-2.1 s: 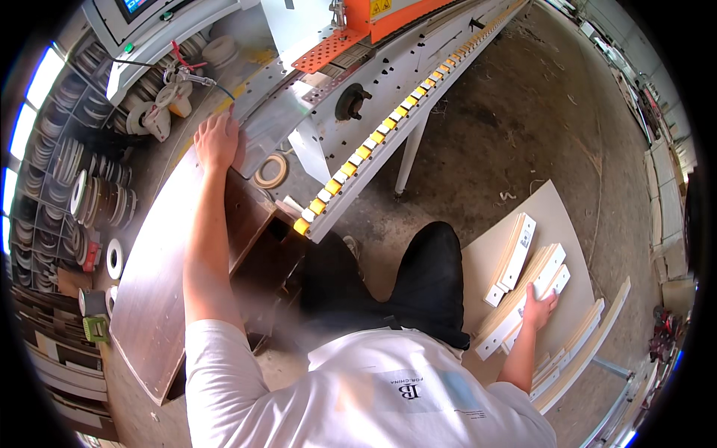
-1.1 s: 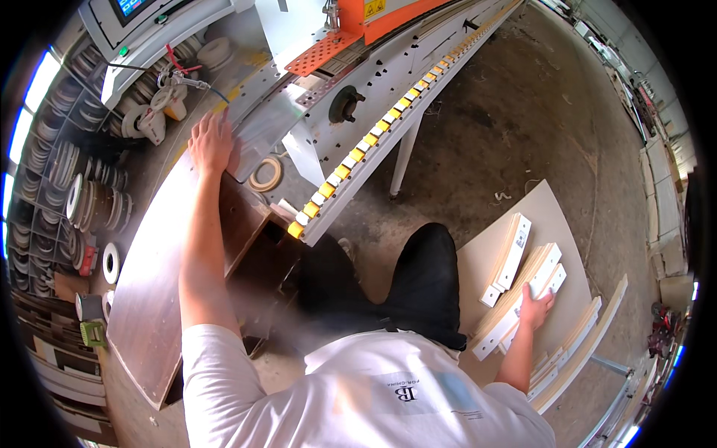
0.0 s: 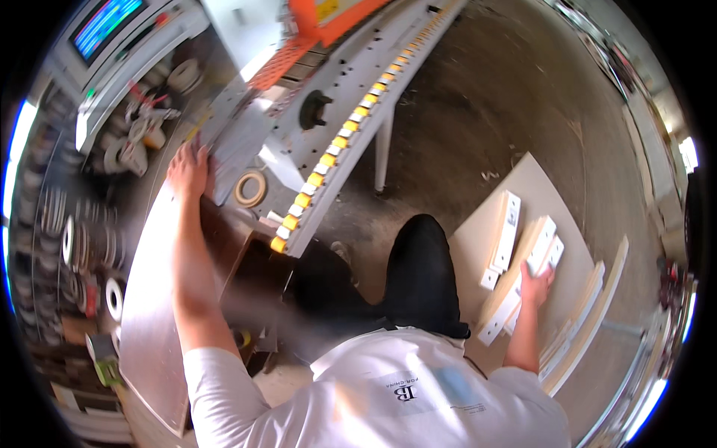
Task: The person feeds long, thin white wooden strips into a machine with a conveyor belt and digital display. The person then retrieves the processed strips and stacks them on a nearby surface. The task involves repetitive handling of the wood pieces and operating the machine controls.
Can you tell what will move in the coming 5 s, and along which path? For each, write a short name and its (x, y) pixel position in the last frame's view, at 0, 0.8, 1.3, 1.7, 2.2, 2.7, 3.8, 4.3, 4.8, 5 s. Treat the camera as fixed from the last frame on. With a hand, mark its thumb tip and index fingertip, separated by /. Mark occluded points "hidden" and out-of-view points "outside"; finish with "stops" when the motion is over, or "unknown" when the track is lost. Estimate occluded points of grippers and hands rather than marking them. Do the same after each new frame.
long white wooden strip with drilled holes: (520, 284) (520, 284) (520, 284) (520, 284) (520, 284) (516, 281) (460, 181) (413, 245) (421, 236) (419, 236)
left hand: (203, 150)/(188, 141) (195, 151)/(181, 142) (195, 149)/(181, 142) (193, 150)/(179, 141) (192, 151)/(178, 142) (194, 154)/(180, 143) (385, 309)/(391, 248) (345, 314)/(358, 300) (365, 295)/(372, 266) (360, 292)/(368, 273)
right hand: (524, 264)/(550, 264) (526, 261)/(545, 264) (538, 262)/(544, 264) (530, 288)/(541, 288) (477, 325)/(492, 344) (475, 316)/(492, 333) (397, 274)/(400, 262) (393, 260)/(382, 264) (401, 253)/(396, 266) (400, 258)/(393, 267)

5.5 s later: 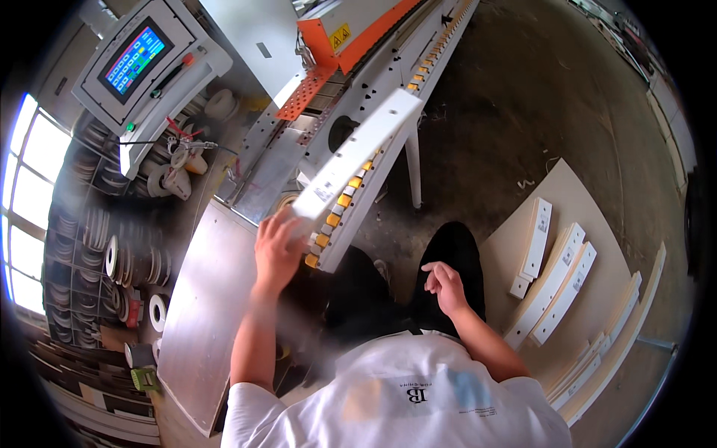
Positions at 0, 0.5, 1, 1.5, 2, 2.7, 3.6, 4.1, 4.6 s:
long white wooden strip with drilled holes: (354, 153) (290, 142) (278, 143) (281, 136) (307, 104) (314, 91) hidden hidden hidden
long white wooden strip with drilled holes: (549, 288) (549, 288) (549, 288) (549, 288) (549, 288) (549, 288) (549, 284) (547, 263) (434, 242)
left hand: (301, 240)/(299, 220) (260, 199)/(256, 189) (254, 190)/(252, 184) (257, 184)/(255, 179) (280, 142)/(276, 138) (276, 144)/(271, 136) (276, 146)/(275, 143) (288, 152)/(288, 140) (374, 228)/(396, 205)
right hand: (436, 265)/(423, 271) (433, 268)/(423, 272) (429, 270)/(421, 273) (417, 276)/(412, 279) (417, 284)/(413, 284) (506, 338)/(519, 357) (505, 339)/(520, 350) (500, 330)/(504, 325) (509, 307)/(524, 285)

